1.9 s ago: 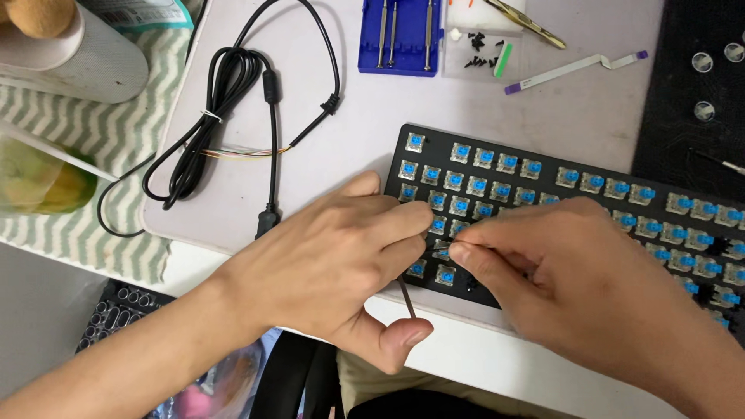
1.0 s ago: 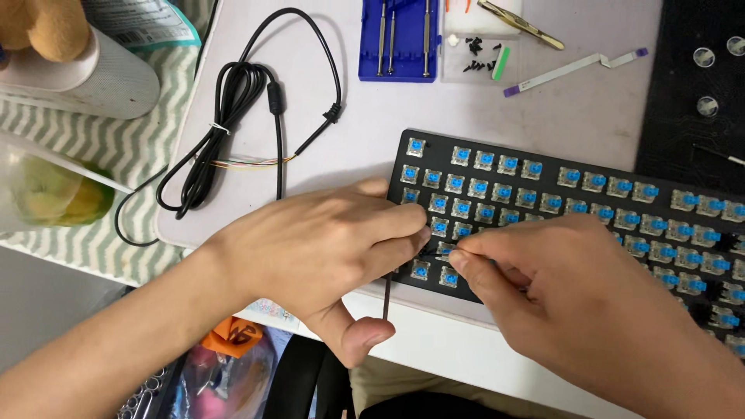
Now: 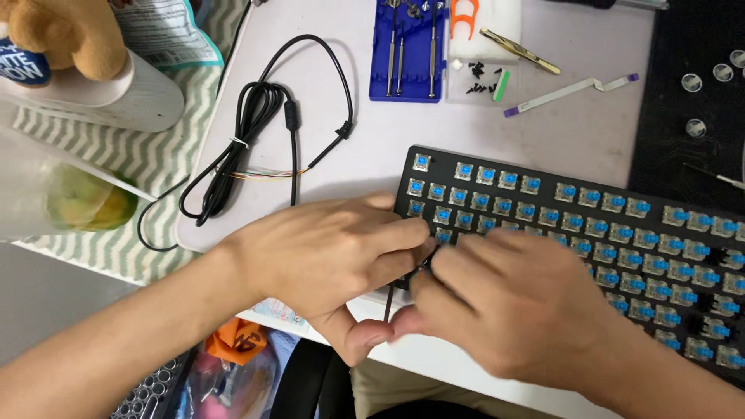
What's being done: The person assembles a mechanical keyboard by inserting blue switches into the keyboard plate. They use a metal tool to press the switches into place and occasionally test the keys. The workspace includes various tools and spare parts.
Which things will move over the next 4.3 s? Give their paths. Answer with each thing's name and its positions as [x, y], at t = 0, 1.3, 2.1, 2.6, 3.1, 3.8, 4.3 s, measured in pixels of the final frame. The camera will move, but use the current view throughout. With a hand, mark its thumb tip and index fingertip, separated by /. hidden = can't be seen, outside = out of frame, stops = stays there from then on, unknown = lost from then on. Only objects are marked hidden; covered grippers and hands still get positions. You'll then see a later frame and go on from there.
silver precision screwdriver with dark tip: [389, 303] [368, 286] [370, 274] hidden hidden hidden [383, 280]
silver precision screwdriver: hidden hidden hidden hidden hidden [500, 226] [456, 261]
left hand: [388, 333]/[393, 271] [350, 308]/[412, 264] [351, 284]/[428, 263] [366, 288]/[405, 269] [363, 288]/[396, 269] [372, 286]/[401, 271] [377, 301]/[426, 252]
right hand: [383, 330]/[461, 304] [451, 274]/[452, 272] [460, 278]/[457, 272] [449, 284]/[476, 300] [453, 281]/[471, 304] [531, 241]/[524, 241] [448, 257]/[440, 252]

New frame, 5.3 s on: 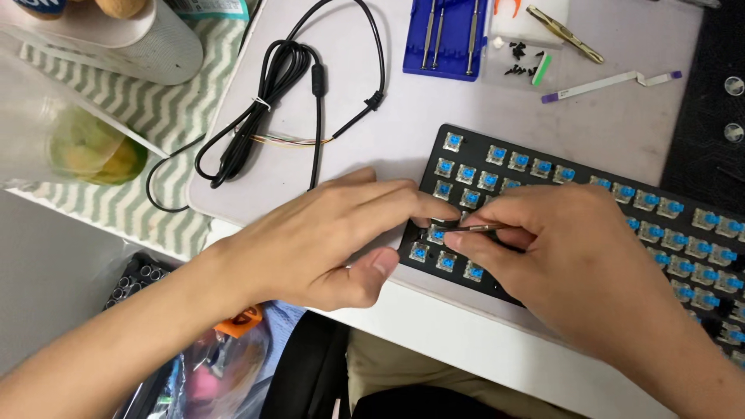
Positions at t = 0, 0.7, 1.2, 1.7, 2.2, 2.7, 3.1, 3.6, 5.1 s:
silver precision screwdriver with dark tip: hidden hidden hidden hidden [410, 266] [416, 260] [410, 258] [410, 250] [412, 251]
silver precision screwdriver: [477, 228] [476, 220] [502, 191] [477, 203] [462, 197] [467, 188] [520, 193] hidden hidden
left hand: [399, 258]/[451, 213] [403, 256]/[434, 240] [412, 262]/[452, 237] [416, 277]/[458, 231] [414, 278]/[453, 241] [419, 277]/[458, 234] [412, 270]/[455, 231] [409, 258]/[451, 217] [413, 263]/[450, 221]
right hand: [451, 241]/[492, 274] [454, 232]/[525, 263] [469, 225]/[475, 238] [469, 222]/[480, 237] [468, 227]/[494, 249] [469, 228]/[476, 239] [506, 221]/[493, 207] [497, 222]/[494, 220] [481, 222]/[468, 241]

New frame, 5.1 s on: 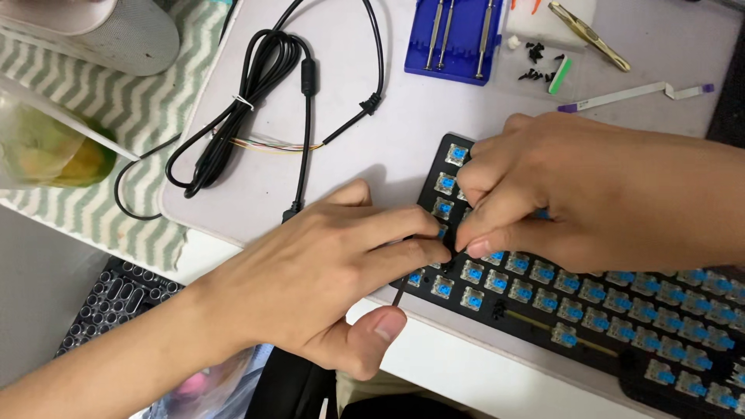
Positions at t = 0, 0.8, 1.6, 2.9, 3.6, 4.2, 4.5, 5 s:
silver precision screwdriver with dark tip: [399, 293] [403, 291] [398, 293] [390, 295] [404, 250] [381, 237] [378, 245] hidden
silver precision screwdriver: hidden hidden [488, 255] [455, 262] [449, 277] [457, 282] [467, 278] [445, 245]
left hand: [399, 314]/[445, 256] [399, 316]/[452, 256] [398, 311]/[446, 253] [384, 320]/[417, 243] [401, 272]/[392, 253] [387, 257]/[362, 240] [385, 262]/[354, 242] [383, 255]/[366, 241]
right hand: [479, 249]/[464, 266] [469, 245]/[483, 284] [500, 266]/[481, 264] [451, 274]/[490, 280] [460, 282]/[453, 262] [460, 282]/[448, 258] [463, 275]/[448, 268] [447, 252]/[466, 265]

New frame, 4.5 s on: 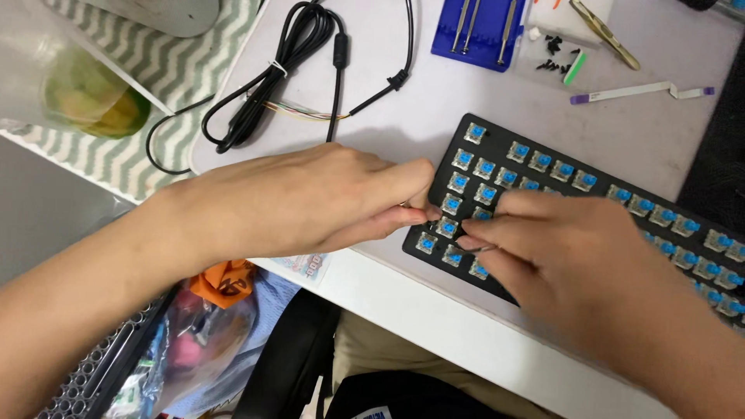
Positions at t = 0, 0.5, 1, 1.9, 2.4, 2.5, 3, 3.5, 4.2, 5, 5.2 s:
silver precision screwdriver with dark tip: [407, 205] hidden hidden hidden hidden hidden [402, 206] [412, 209] stops
silver precision screwdriver: [483, 248] [464, 217] [454, 216] [479, 196] [501, 192] [494, 202] [517, 191] [550, 206] [516, 219] [504, 201] [535, 199]
left hand: [413, 222]/[385, 201] [410, 216]/[395, 203] [412, 214]/[413, 209] [409, 217]/[416, 212] [415, 223]/[412, 226] [412, 221]/[450, 218] [416, 214]/[472, 209] [422, 222]/[464, 215] [424, 221]/[453, 220] [424, 223]/[399, 228] [423, 228]/[464, 213]
right hand: [480, 244]/[466, 238] [467, 223]/[482, 238] [493, 209]/[508, 231] [459, 208]/[505, 236] [461, 235]/[471, 235] [461, 221]/[473, 244] [464, 223]/[462, 204] [522, 211]/[474, 197] [480, 224]/[465, 229] [483, 201]/[470, 214] [494, 207]/[482, 217]

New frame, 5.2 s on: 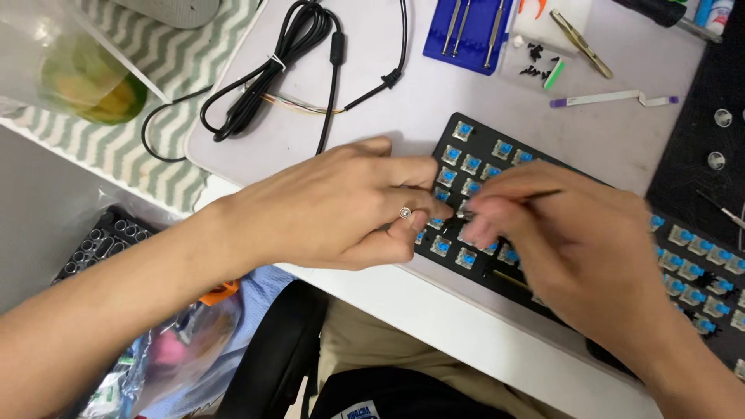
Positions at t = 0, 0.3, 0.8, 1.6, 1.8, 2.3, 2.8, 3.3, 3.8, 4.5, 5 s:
silver precision screwdriver with dark tip: [405, 213] [418, 212] [369, 176] [383, 158] [365, 157] [484, 247] [591, 327] [688, 165] [600, 141] [596, 153] [632, 107]
silver precision screwdriver: [521, 198] [656, 207] outside [723, 284] [718, 306] [688, 350] [637, 356] outside [639, 150] [634, 166] [719, 236]
blue keyboard switch: [468, 212] [560, 223] [684, 323] hidden hidden hidden [647, 316] hidden hidden hidden hidden
left hand: [416, 224]/[454, 212] [429, 224]/[448, 208] [403, 187]/[437, 178] [393, 228]/[446, 197] [403, 209]/[446, 185] [558, 304]/[559, 276] [647, 376]/[639, 326] [573, 305]/[585, 274] [523, 294]/[527, 269] [526, 275]/[517, 268] [422, 200]/[450, 188]
right hand: [483, 205]/[472, 215] [620, 192]/[578, 195] [724, 245]/[639, 236] [738, 318]/[699, 250] [720, 329]/[709, 297] [693, 349]/[692, 331] [644, 350]/[636, 335] [740, 209]/[705, 204] [625, 169]/[623, 123] [664, 171]/[651, 138] [733, 250]/[708, 188]

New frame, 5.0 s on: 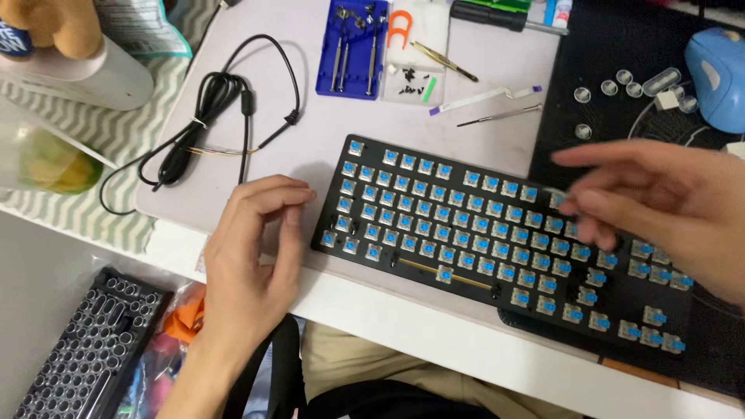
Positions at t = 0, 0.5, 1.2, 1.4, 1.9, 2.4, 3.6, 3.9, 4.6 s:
silver precision screwdriver: [568, 198] [606, 183] [487, 138] [479, 134] [468, 137] [482, 143] stops
left hand: [286, 209]/[306, 197] [338, 248]/[349, 211] [351, 249]/[360, 225] [345, 247]/[360, 222] [335, 226]/[380, 203] [320, 226]/[324, 225] [324, 223]/[313, 221] [271, 218]/[267, 206] [237, 223]/[233, 214]
right hand: [578, 207]/[554, 160] [610, 206]/[593, 176] [498, 146]/[481, 130] [486, 146]/[471, 128] [460, 147]/[452, 127] [349, 232]/[352, 222] [358, 225]/[358, 210] [347, 217]/[366, 216] [356, 219]/[370, 222]

